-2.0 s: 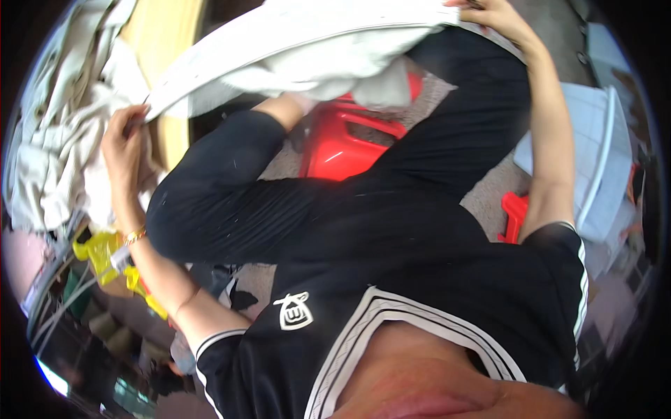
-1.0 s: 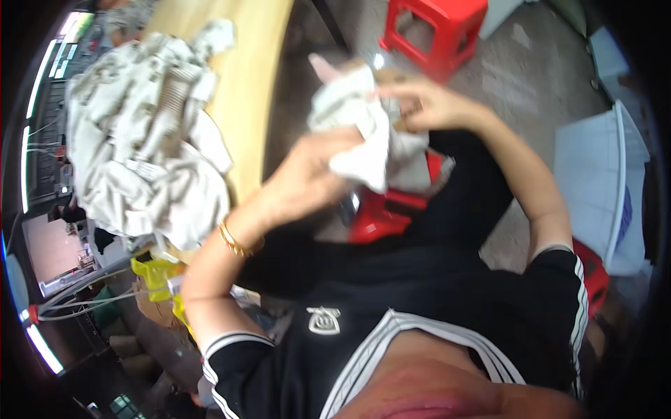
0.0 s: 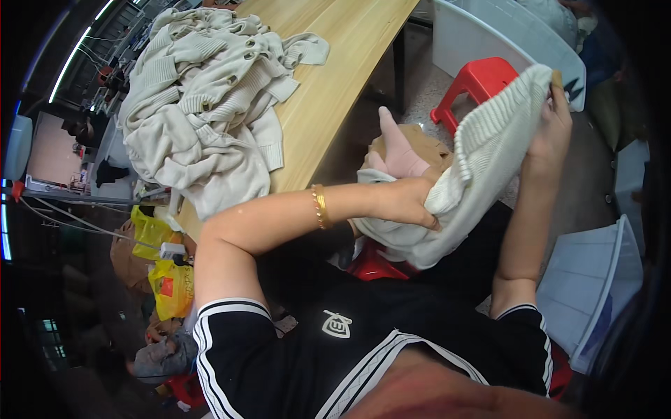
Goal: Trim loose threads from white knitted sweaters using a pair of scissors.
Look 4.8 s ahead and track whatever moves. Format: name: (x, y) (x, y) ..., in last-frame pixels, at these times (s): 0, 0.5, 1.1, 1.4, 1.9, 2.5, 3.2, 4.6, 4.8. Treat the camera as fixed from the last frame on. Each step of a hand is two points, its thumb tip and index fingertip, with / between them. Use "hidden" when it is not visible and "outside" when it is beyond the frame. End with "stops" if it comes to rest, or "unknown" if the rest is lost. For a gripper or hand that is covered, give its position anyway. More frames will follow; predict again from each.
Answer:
white knitted sweater: (467, 178) (355, 63) (325, 41) stops
white knitted sweater with buttons: (210, 152) (210, 152) (227, 125) (291, 139) (358, 190) (414, 205) (347, 219) (289, 238) (290, 238)
small black scissors: (568, 92) (553, 186) (491, 195) (471, 181) (453, 180) (550, 226) (516, 236) (254, 221) (254, 220)
left hand: (436, 229)/(445, 211) outside (240, 66)/(235, 68) (312, 73)/(317, 76) (339, 162)/(352, 150) (339, 163)/(341, 150) (246, 137)/(252, 119) (244, 238)/(247, 226) (244, 238)/(248, 227)
right hand: (553, 82)/(549, 89) (544, 179)/(543, 166) (481, 189)/(465, 181) (450, 179)/(443, 153) (430, 186)/(431, 166) (529, 239)/(523, 180) (475, 242)/(482, 203) (260, 227)/(250, 217) (259, 224)/(249, 214)

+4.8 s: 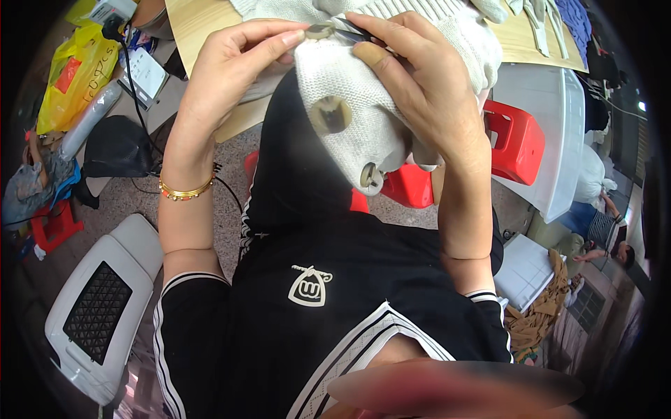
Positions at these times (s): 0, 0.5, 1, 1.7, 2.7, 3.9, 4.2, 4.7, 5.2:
white knitted sweater with buttons: (356, 100) (352, 104) (354, 110) (350, 111) (351, 111) (365, 97) stops
small black scissors: (362, 36) (353, 33) (354, 34) (356, 36) (342, 23) (395, 23) (390, 15) (386, 14) (384, 16)
left hand: (290, 41)/(303, 30) (293, 30)/(302, 23) (278, 19)/(289, 14) (298, 35)/(292, 33) (289, 9)/(295, 9) (307, 9)/outside (310, 7)/outside (316, 7)/outside (308, 5)/outside
right hand: (368, 51)/(361, 21) (361, 51)/(351, 15) (370, 50)/(369, 29) (369, 52)/(369, 30) (360, 39)/(355, 15) (411, 46)/(422, 13) (405, 36)/(425, 8) (396, 32)/(413, 3) (398, 36)/(421, 4)

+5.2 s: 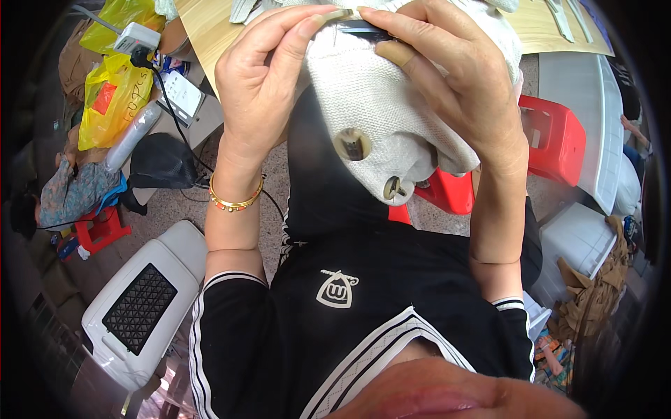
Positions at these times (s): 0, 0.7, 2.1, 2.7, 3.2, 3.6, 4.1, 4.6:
white knitted sweater with buttons: (377, 110) (381, 112) (380, 163) (382, 161) (389, 159) (387, 168) (389, 165) (397, 155)
small black scissors: (367, 30) (367, 32) (394, 142) (389, 130) (393, 126) (381, 136) (383, 138) hidden
left hand: (308, 27)/(319, 7) (314, 28)/(326, 10) (320, 118)/(322, 105) (327, 123)/(328, 113) (322, 107)/(322, 95) (327, 122)/(327, 112) (330, 121)/(332, 110) (218, 70)/(226, 60)
right hand: (391, 46)/(395, 10) (390, 47)/(385, 8) (407, 164)/(407, 116) (401, 154)/(395, 106) (408, 143)/(398, 105) (400, 157)/(393, 112) (389, 137)/(399, 127) (464, 98)/(478, 34)

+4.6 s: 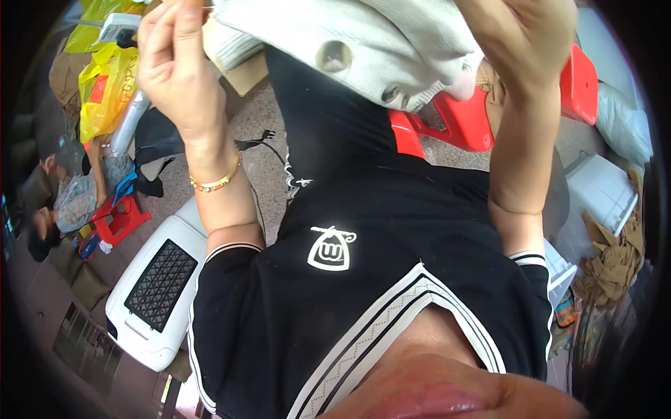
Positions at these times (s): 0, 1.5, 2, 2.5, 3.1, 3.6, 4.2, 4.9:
white knitted sweater with buttons: (372, 42) (339, 66) (342, 62) (340, 62) (354, 47) (341, 57) (334, 60) (333, 58)
small black scissors: hidden (315, 34) (325, 30) (315, 35) (349, 35) (377, 37) (325, 27) (308, 20)
left hand: (189, 12)/(196, 3) (278, 52)/(277, 41) (278, 50)/(276, 41) (277, 51)/(277, 41) (182, 13)/(183, 3) (272, 45)/(249, 24) (274, 43)/(276, 31) (269, 37)/(275, 28)
right hand: outside (349, 52)/(317, 13) (357, 50)/(324, 7) (346, 52)/(315, 14) (413, 25)/outside (388, 62)/(377, 9) (356, 48)/outside (346, 30)/outside

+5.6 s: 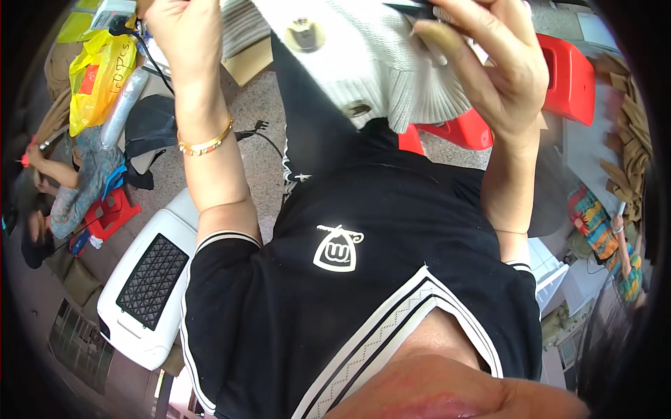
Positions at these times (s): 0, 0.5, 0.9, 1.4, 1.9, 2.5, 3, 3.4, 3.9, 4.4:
white knitted sweater with buttons: (362, 58) (354, 69) (344, 71) (348, 71) (341, 71) (349, 76) (353, 77) (355, 77) (365, 60) (374, 51)
small black scissors: (414, 9) (395, 34) (360, 45) (342, 28) (328, 26) (344, 31) (342, 33) (337, 29) (386, 31) (388, 34)
left hand: outside (273, 58)/(270, 31) (272, 42)/(273, 25) (268, 37)/(275, 30) (271, 37)/(277, 29) (287, 38)/(289, 30) (290, 40)/(291, 32) (291, 36)/(291, 28) outside (295, 55)/(312, 28)
right hand: (423, 32)/outside (403, 62)/(391, 3) (376, 70)/(359, 11) (366, 54)/outside (357, 43)/outside (376, 56)/(351, 3) (375, 51)/(349, 9) (374, 40)/(352, 10) (393, 54)/outside (405, 36)/outside

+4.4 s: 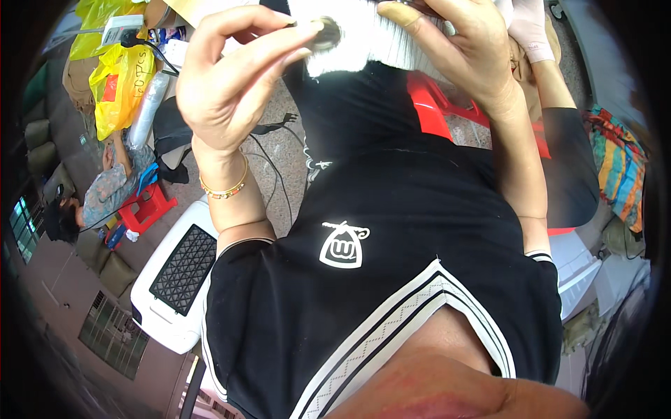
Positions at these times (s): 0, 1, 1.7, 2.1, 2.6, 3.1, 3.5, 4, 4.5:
white knitted sweater with buttons: (362, 31) (363, 37) (355, 35) (354, 36) (352, 40) (363, 19) outside (493, 19) hidden
small black scissors: (368, 11) (377, 15) (363, 11) (364, 12) (358, 14) (383, 3) (540, 65) (640, 192) hidden
left hand: (288, 46)/(295, 18) (302, 14)/(305, 1) (303, 15)/(302, 3) (305, 15)/(305, 4) (311, 16)/(310, 4) (306, 13)/(310, 5) outside unknown
right hand: (393, 12)/outside (393, 37)/outside (385, 33)/outside (386, 34)/outside (389, 39)/outside (400, 24)/outside (418, 4)/outside (615, 179)/(616, 155) unknown

